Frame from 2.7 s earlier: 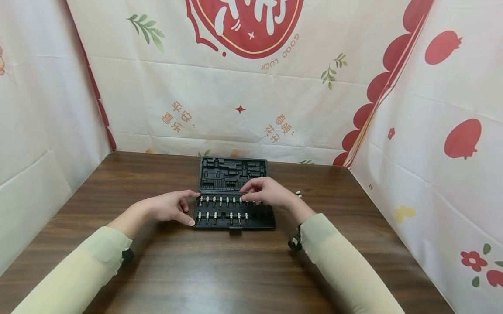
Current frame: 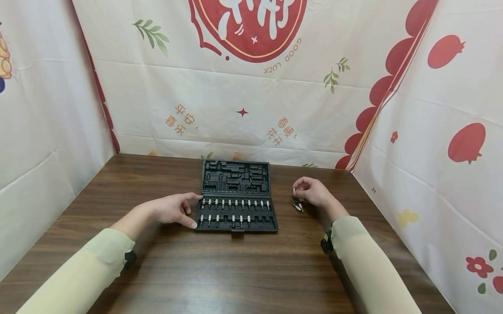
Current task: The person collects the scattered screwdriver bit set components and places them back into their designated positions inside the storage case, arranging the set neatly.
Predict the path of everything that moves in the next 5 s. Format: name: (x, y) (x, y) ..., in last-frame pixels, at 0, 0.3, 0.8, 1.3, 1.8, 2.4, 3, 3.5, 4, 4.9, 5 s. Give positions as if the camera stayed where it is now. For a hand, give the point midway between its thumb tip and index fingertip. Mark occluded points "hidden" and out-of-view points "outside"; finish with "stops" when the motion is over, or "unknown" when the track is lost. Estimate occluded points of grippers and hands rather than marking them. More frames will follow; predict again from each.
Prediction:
silver socket screwdriver bit: (294, 191) (294, 187) (285, 187) (271, 191) (257, 197) (243, 202) (237, 208) (229, 212) (225, 216) stops
right hand: (302, 191) (301, 187) (292, 186) (279, 191) (266, 197) (252, 203) (244, 209) (236, 212) (232, 216) stops

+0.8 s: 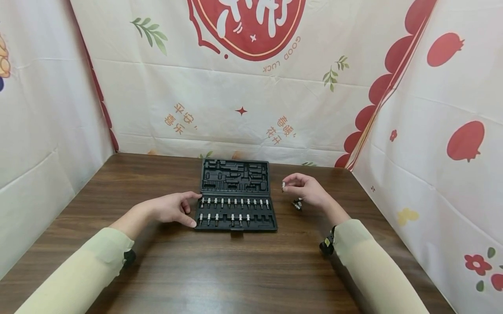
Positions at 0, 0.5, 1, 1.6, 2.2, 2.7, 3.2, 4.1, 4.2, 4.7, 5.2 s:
silver socket screwdriver bit: (284, 186) (270, 189) (257, 196) (242, 201) (236, 207) (228, 210) (224, 215) (225, 218) stops
right hand: (291, 185) (278, 190) (266, 196) (251, 202) (243, 207) (235, 211) (232, 215) stops

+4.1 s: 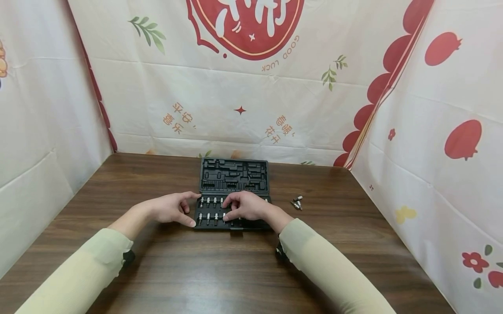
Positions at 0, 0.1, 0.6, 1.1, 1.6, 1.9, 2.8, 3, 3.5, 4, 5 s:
right hand: (231, 214) (231, 214) (231, 214) (231, 214) (234, 212) (246, 207) (305, 199) (310, 201) (309, 204) (308, 204) (314, 207)

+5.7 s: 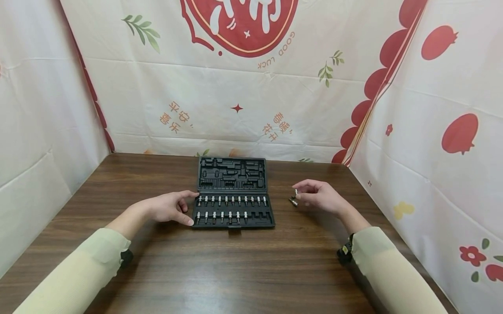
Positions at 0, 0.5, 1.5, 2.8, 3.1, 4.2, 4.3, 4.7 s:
silver socket screwdriver bit: (296, 194) (279, 195) (259, 206) (253, 215) stops
right hand: (303, 192) (286, 194) (267, 206) (260, 212) stops

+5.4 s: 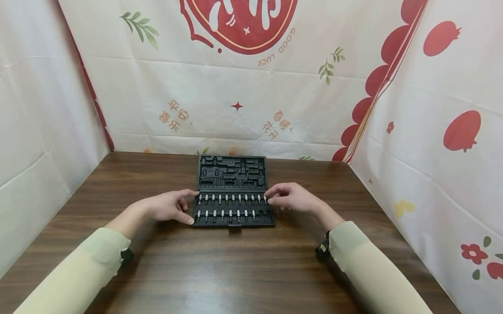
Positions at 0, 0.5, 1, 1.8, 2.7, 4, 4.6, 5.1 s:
silver socket screwdriver bit: (298, 194) (298, 194) (298, 194) (297, 194) (297, 192) (299, 183) (287, 186) (274, 195)
right hand: (275, 199) (300, 195) (310, 194) (312, 196) (304, 194) (306, 181) (294, 185) (281, 193)

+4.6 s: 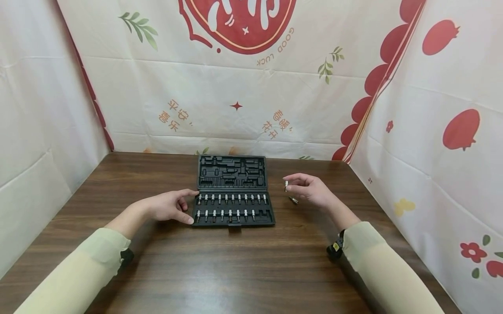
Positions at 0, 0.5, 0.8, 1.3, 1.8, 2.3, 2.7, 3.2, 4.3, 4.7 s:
silver socket screwdriver bit: (286, 186) (274, 194) (268, 201) (265, 207) (261, 211) stops
right hand: (293, 184) (280, 193) (274, 198) (273, 207) (269, 210) stops

